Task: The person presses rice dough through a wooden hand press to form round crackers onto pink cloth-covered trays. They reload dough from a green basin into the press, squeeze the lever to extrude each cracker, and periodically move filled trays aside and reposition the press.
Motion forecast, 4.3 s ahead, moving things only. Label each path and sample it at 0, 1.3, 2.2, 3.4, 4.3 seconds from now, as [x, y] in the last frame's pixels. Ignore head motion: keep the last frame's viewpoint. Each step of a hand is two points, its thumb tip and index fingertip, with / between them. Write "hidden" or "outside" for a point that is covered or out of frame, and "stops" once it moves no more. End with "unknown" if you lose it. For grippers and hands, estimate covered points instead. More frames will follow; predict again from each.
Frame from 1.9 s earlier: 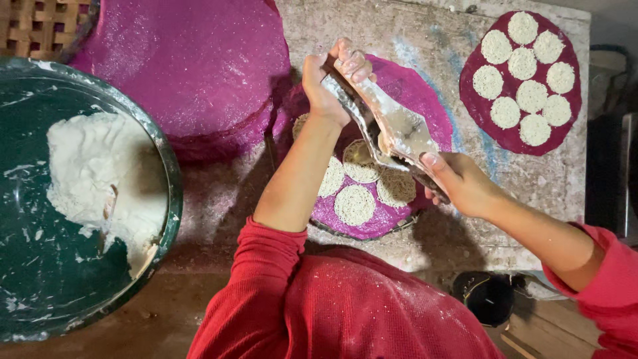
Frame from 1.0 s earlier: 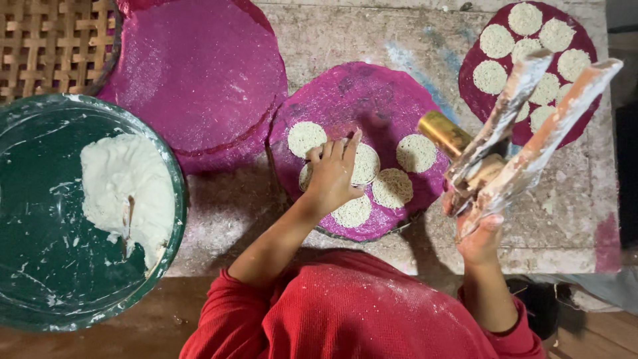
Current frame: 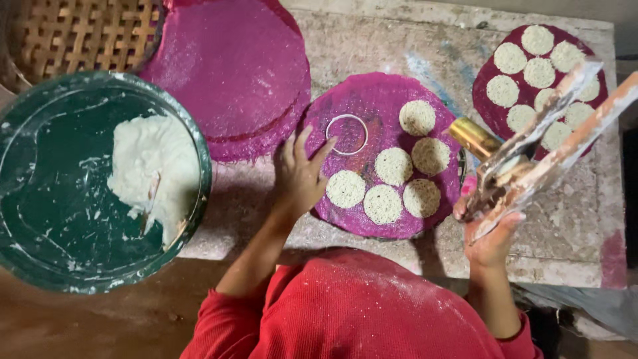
wooden press body with brass barrel: [503, 162] [339, 148] [355, 127] [360, 159] [127, 303]
wooden press plunger: [546, 170] [346, 130] [359, 111] [341, 125] [190, 289]
left hand: [321, 173]/[331, 140] [267, 85]/[275, 97] [276, 64]/[289, 79] [355, 217]/[357, 194] outside/[145, 317]
right hand: [525, 221]/[488, 181] [378, 139]/[393, 164] [389, 117]/[407, 136] [385, 187]/[378, 231] [213, 261]/[191, 222]

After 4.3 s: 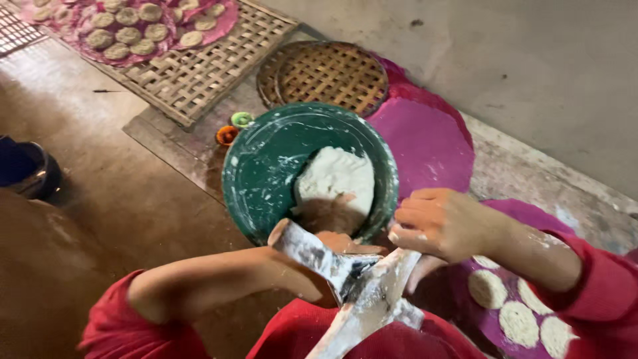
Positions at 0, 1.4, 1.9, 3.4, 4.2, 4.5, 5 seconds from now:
wooden press body with brass barrel: [351, 275] [324, 235] [254, 204] [245, 207] [248, 203] [259, 197] [309, 209]
wooden press plunger: [374, 294] [368, 197] [273, 155] [247, 154] [244, 151] [262, 144] [353, 177]
flat dough spatula: [312, 214] [312, 214] [312, 214] [312, 214] [358, 241] [363, 231] [328, 208]
left hand: [317, 317]/[349, 295] [331, 260]/[339, 240] [278, 218]/[280, 201] [273, 205]/[260, 190] [272, 200]/[262, 189] [282, 191]/[274, 176] [333, 220]/[337, 196]
right hand: [412, 281]/[403, 242] [433, 238]/[399, 237] [372, 172]/[351, 141] [344, 216]/[342, 190] [393, 247]/[353, 239] [398, 241]/[377, 232] [346, 223]/[339, 210]

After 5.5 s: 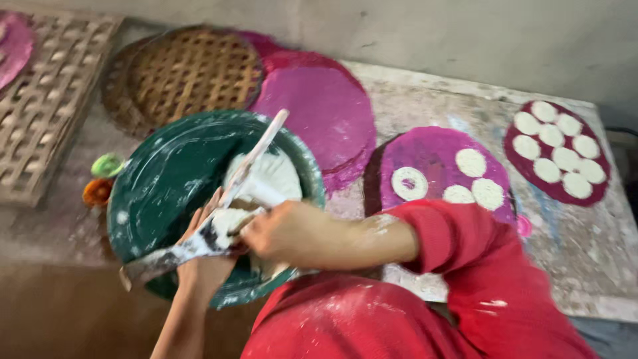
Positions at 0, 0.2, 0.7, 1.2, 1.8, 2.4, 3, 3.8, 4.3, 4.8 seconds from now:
wooden press body with brass barrel: [221, 234] [201, 236] [170, 224] [187, 207] [264, 221] [443, 221] [453, 208] [430, 170] [448, 165] [491, 191]
wooden press plunger: [244, 172] [221, 160] [155, 160] [140, 139] [271, 148] [510, 240] [490, 179] [454, 152] [484, 161] [544, 202]
flat dough spatula: [247, 209] [262, 209] [223, 183] [230, 181] [248, 214] [264, 243] stops
left hand: [246, 237]/[232, 197] [234, 215]/[192, 184] [199, 206]/[164, 184] [204, 199]/[183, 185] [279, 225]/[278, 203] [451, 235]/[452, 211] [401, 133]/[439, 105] [381, 103]/[401, 99] [401, 200]/[399, 158] [389, 213]/[395, 193]
right hand: [271, 241]/[267, 232] [324, 203]/[302, 191] [274, 184]/[249, 170] [261, 186]/[240, 166] [334, 180]/[302, 130] [501, 243]/[531, 207] [509, 206]/[478, 225] [480, 174]/[463, 202] [508, 190]/[466, 193] [548, 236]/[490, 210]

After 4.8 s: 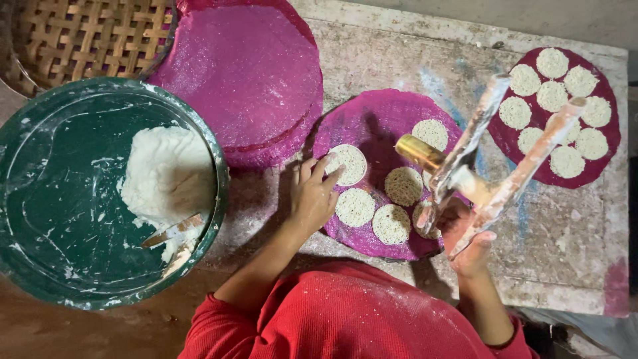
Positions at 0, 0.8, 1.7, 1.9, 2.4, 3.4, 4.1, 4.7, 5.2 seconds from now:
wooden press body with brass barrel: [447, 175] [484, 183] [413, 176] [408, 148] [412, 145] [411, 137] [495, 166] [543, 204] [533, 204]
wooden press plunger: [503, 194] [539, 213] [447, 157] [432, 128] [433, 128] [429, 122] [541, 166] [584, 221] [571, 221]
round tray with pink cloth: [387, 175] [387, 175] [387, 175] [387, 175] [387, 175] [387, 175] [387, 175] [387, 175] [399, 182]
white ring mold: [345, 165] [368, 146] [385, 151] [385, 151] [385, 151] [385, 151] [392, 145] [386, 106] [369, 167]
left hand: [334, 192]/[341, 170] [360, 174]/[359, 107] [358, 77]/[399, 73] [340, 57]/[360, 63] [351, 61]/[366, 68] [355, 43]/[373, 50] [374, 181]/[393, 122] [363, 139]/[350, 77] [332, 169]/[329, 150]
right hand: [495, 238]/[446, 195] [521, 252]/[470, 204] [481, 183]/[461, 204] [465, 150]/[455, 188] [452, 152]/[455, 178] [453, 146]/[448, 171] [521, 221]/[490, 176] [558, 267]/[520, 225] [552, 265]/[515, 222]

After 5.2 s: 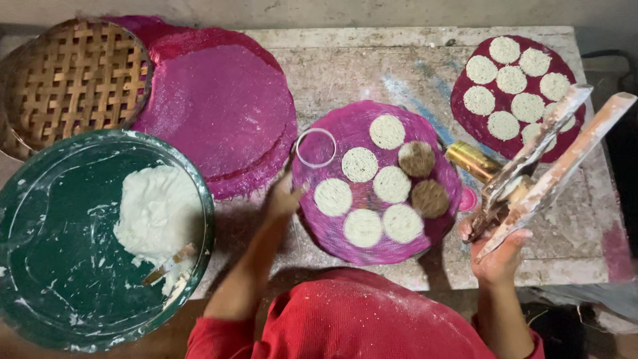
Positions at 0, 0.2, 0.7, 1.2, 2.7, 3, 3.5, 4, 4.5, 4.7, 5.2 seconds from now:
wooden press body with brass barrel: [506, 182] [493, 185] [475, 191] [404, 174] [351, 163] [330, 161] [315, 312] [187, 230] [290, 229] [293, 230] [232, 229]
wooden press plunger: [543, 191] [532, 194] [515, 199] [430, 165] [353, 149] [339, 140] [341, 342] [374, 278] [340, 185] [340, 190] [269, 166]
white ring mold: [316, 148] [316, 148] [313, 191] [322, 187] stops
left hand: [314, 181]/[310, 164] [300, 200]/[292, 185] [309, 181]/[303, 163] [322, 154]/[317, 134] [275, 112]/[282, 128] [329, 159]/[327, 129] [330, 314]/[346, 281] [217, 250]/[228, 245] [309, 256]/[318, 236] [308, 257]/[318, 240] [257, 248]/[257, 241]
right hand: [534, 237]/[495, 203] [526, 240]/[485, 200] [512, 249]/[470, 207] [444, 203]/[416, 210] [387, 147]/[401, 160] [373, 199]/[374, 195] [381, 330]/[360, 276] [406, 247]/[408, 224] [371, 248]/[366, 273] [382, 233]/[357, 247] [337, 201]/[329, 143]

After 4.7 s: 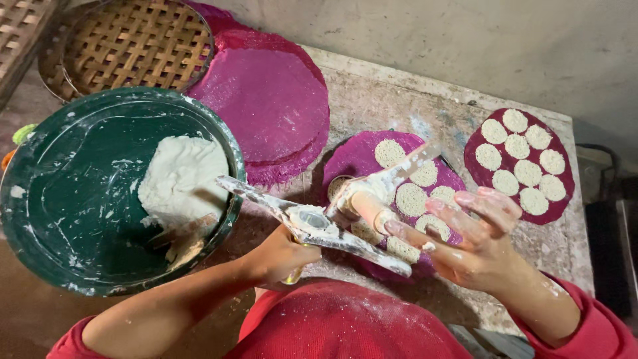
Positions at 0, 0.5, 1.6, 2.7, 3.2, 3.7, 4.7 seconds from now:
wooden press body with brass barrel: [311, 224] [251, 212] [219, 238] [221, 240] [81, 277] [60, 249] [72, 252]
wooden press plunger: [364, 197] [300, 163] [245, 175] [247, 180] [56, 189] [28, 182] [46, 183]
flat dough spatula: [181, 230] [181, 230] [181, 230] [181, 230] [181, 230] [181, 230] [188, 208]
partly formed dough cracker: [342, 190] [342, 190] [342, 195] [341, 215] hidden hidden hidden
left hand: [320, 253]/[332, 240] [270, 236]/[271, 229] [246, 254]/[246, 244] [248, 254]/[247, 244] [134, 265]/[128, 253] [92, 234]/[88, 231] [106, 237]/[73, 225]
right hand: [410, 234]/[393, 237] [354, 210]/[360, 155] [349, 194]/[345, 184] [343, 222]/[339, 218] [443, 141]/[441, 107] [118, 182]/[75, 134] [232, 193]/[246, 191]

